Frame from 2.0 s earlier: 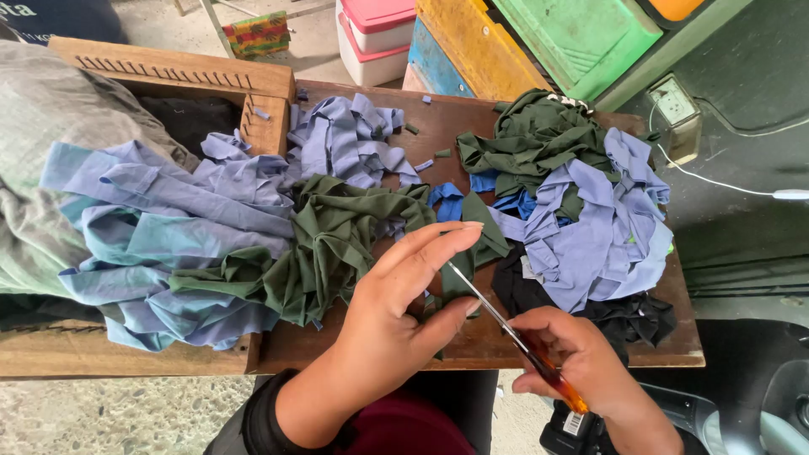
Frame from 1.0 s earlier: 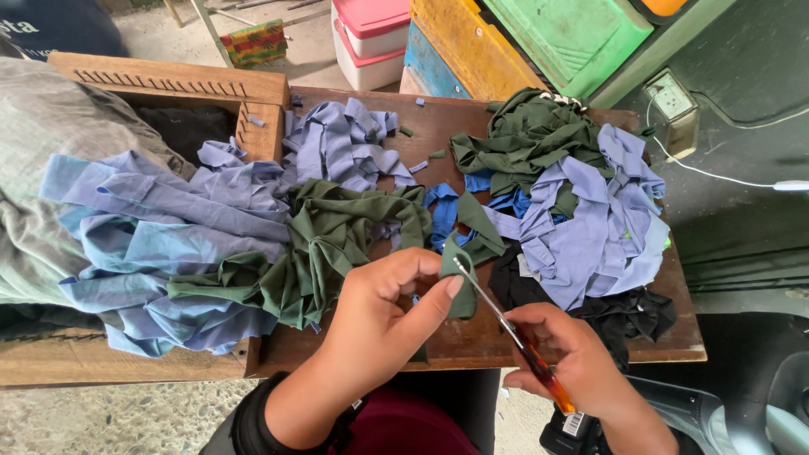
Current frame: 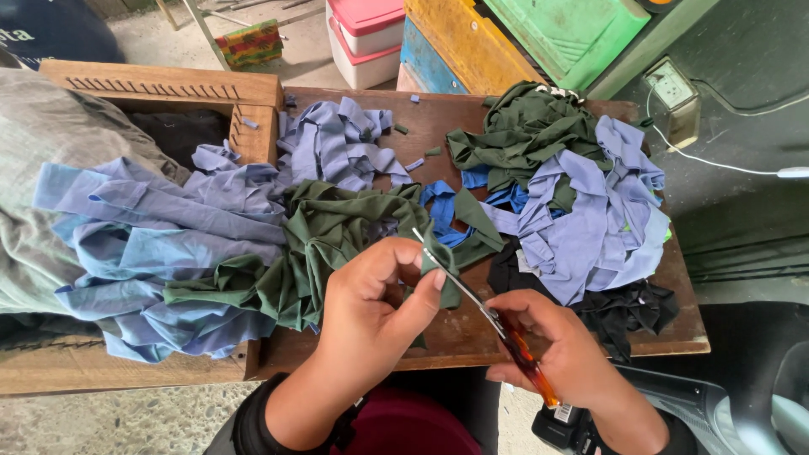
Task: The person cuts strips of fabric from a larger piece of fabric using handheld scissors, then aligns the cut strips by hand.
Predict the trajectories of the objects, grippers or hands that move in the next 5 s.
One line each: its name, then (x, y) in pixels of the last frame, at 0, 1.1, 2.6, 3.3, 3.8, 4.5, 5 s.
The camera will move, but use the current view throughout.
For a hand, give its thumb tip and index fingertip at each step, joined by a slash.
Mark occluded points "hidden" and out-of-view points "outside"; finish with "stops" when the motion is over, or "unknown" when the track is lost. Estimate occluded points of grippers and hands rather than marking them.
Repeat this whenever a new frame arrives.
scissors with amber handles: (493, 318) (492, 320) (498, 349) (497, 351) (495, 345) (490, 329) (496, 316)
dark green fabric strip: (439, 262) (436, 260) (436, 285) (425, 303) (434, 305) (442, 296) (455, 288)
left hand: (440, 279)/(431, 276) (436, 278)/(426, 273) (437, 301)/(433, 185) (429, 310)/(447, 269) (438, 313)/(449, 237) (440, 303)/(460, 232) (452, 291)/(475, 259)
right hand: (489, 380)/(491, 309) (490, 382)/(490, 309) (521, 412)/(496, 346) (531, 421)/(499, 359) (536, 421)/(488, 348) (517, 414)/(485, 337) (513, 388)/(492, 324)

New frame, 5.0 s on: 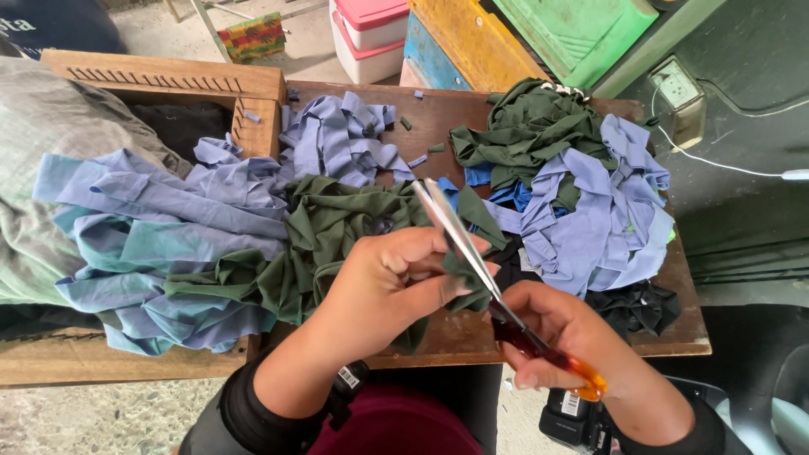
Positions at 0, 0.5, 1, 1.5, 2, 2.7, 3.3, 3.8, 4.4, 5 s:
scissors with amber handles: (503, 311) (524, 234) (525, 273) stops
dark green fabric strip: (464, 281) (437, 234) (444, 227) (443, 209) (452, 220) (497, 208) (485, 217) (477, 218) (493, 234) (474, 209)
left hand: (461, 284)/(485, 252) (436, 225)/(432, 209) (449, 223)/(449, 210) (408, 161)/(404, 155) (427, 177)/(420, 178) (440, 249)/(441, 239) (478, 236)/(486, 180) (456, 226)/(473, 206) (462, 261)/(462, 254) (458, 207)/(441, 195)
right hand: (519, 383)/(498, 320) (537, 270)/(535, 221) (460, 253)/(461, 205) (453, 229)/(444, 249) (463, 241)/(438, 255) (506, 223)/(495, 238) (495, 235)/(466, 238) (478, 238)/(494, 208) (501, 208)/(503, 215) (456, 223)/(483, 198)

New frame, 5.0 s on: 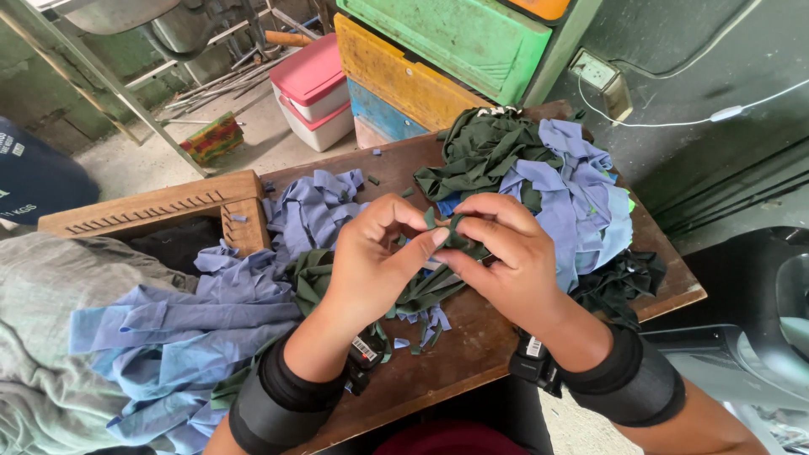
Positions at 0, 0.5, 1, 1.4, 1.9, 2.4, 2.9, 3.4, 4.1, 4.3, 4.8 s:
dark green fabric strip: (453, 236) (423, 239) (454, 241) (472, 249) (484, 264) (479, 249) (477, 263) (489, 267) (494, 285) (496, 288) (502, 302)
left hand: (440, 238)/(422, 233) (413, 217)/(397, 218) (454, 274)/(454, 261) (470, 268)/(469, 253) (473, 286)/(465, 272) (471, 280)/(474, 265) (465, 265)/(465, 245) (473, 282)/(478, 251) (476, 287)/(488, 271) (485, 290)/(490, 271) (486, 299)/(493, 283)
right hand: (442, 253)/(456, 225) (438, 274)/(446, 262) (462, 256)/(455, 239) (465, 284)/(475, 271) (487, 279)/(489, 278) (484, 261)/(499, 266) (485, 262)/(488, 246) (503, 268)/(503, 257) (511, 286)/(501, 281) (510, 289)/(505, 283) (517, 298)/(510, 294)

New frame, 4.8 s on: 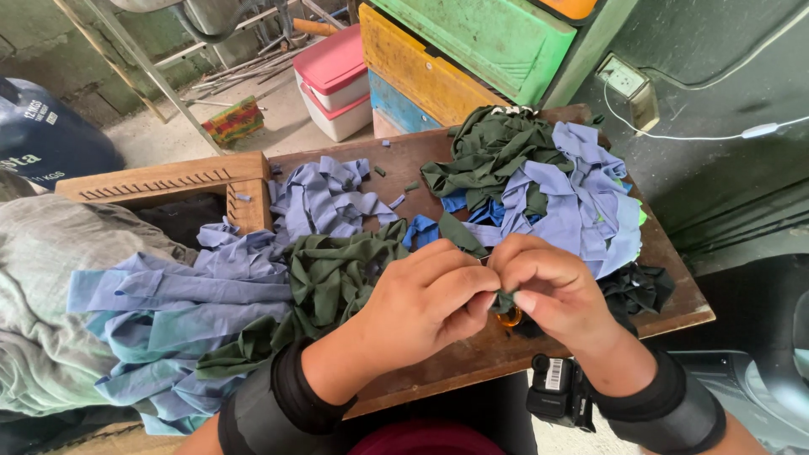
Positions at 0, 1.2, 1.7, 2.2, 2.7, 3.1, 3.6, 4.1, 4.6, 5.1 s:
scissors with amber handles: (487, 278) (487, 278) (487, 278) (487, 278) (487, 278) (487, 278) (487, 278) (460, 271) (479, 271) (493, 252)
dark green fabric strip: (502, 301) (455, 302) (456, 307) (460, 347) (444, 361) (438, 360) (437, 341) (450, 313) (396, 278) (370, 252)
left hand: (486, 297)/(494, 280) (434, 281)/(430, 270) (425, 335)/(435, 313) (453, 376)/(407, 354) (417, 380)/(380, 367) (406, 377)/(365, 368) (402, 349)/(366, 341) (436, 312)/(445, 305) (394, 276)/(395, 291) (364, 265)/(366, 299)
right hand: (518, 299)/(512, 295) (489, 322)/(493, 322) (475, 328)/(476, 307) (478, 371)/(482, 341) (482, 370)/(495, 351) (489, 367)/(508, 351) (501, 344)/(515, 340) (508, 304)/(503, 284) (536, 298)/(535, 285) (565, 301)/(573, 254)

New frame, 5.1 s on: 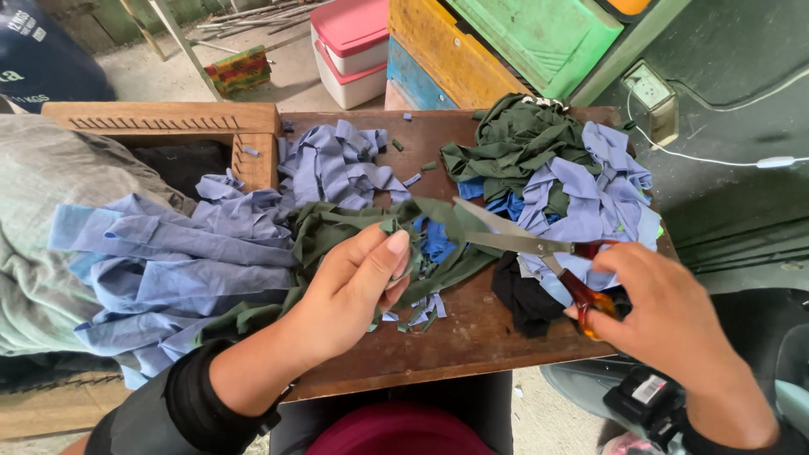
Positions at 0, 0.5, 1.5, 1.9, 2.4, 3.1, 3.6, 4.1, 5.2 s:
scissors with amber handles: (550, 249) (602, 241) (522, 263) (499, 266) (506, 271) (501, 267) (503, 270) (511, 275) (558, 197)
dark green fabric strip: (404, 227) (434, 191) (469, 220) (457, 220) (451, 218) (458, 220) (453, 219) (446, 217) (489, 260)
left hand: (397, 241)/(392, 276) (428, 196)/(427, 239) (455, 232)/(463, 233) (450, 229)/(448, 228) (446, 228)/(433, 229) (447, 232)/(440, 241) (445, 220)/(432, 239) (445, 220)/(413, 233) (481, 279)/(511, 265)
right hand: (582, 308)/(602, 263) (598, 321)/(614, 239) (523, 342)/(544, 252) (504, 346)/(518, 261) (502, 328)/(512, 266) (493, 340)/(514, 253) (496, 338)/(514, 261) (512, 353)/(516, 266) (519, 259)/(559, 201)

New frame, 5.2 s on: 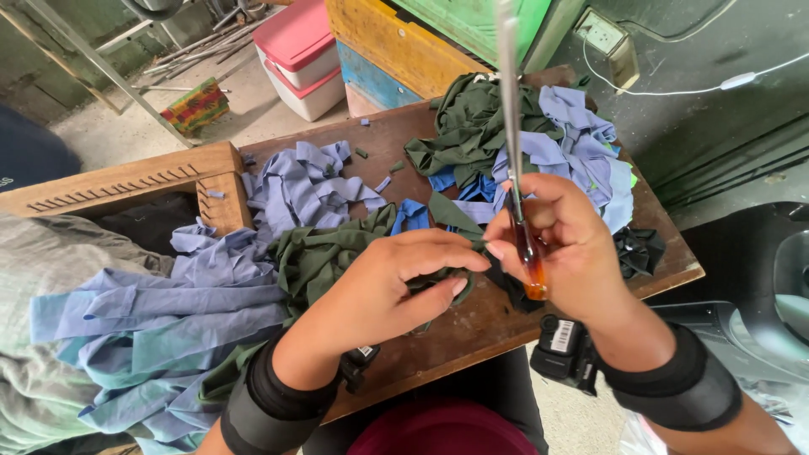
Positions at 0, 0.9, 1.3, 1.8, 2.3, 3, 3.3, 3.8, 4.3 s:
scissors with amber handles: (516, 183) (512, 284) (502, 294) (505, 306) (512, 225) (503, 254) stops
dark green fabric strip: (463, 263) (395, 299) (399, 314) (409, 329) (394, 274) (451, 234) (356, 184) (528, 262) (499, 253)
left hand: (457, 287)/(481, 267) (426, 298)/(444, 264) (429, 307)/(452, 275) (445, 327)/(468, 296) (385, 254)/(409, 208) (402, 245)/(385, 238) (249, 235)/(263, 222) (518, 310)/(498, 309) (458, 324)/(439, 229)
right hand: (495, 252)/(517, 187) (544, 334)/(515, 276) (526, 346)/(495, 283) (533, 362)/(499, 294) (540, 280)/(537, 231) (506, 262)/(486, 231) (565, 207)/(553, 207) (550, 217)/(527, 210) (532, 229)/(504, 214)

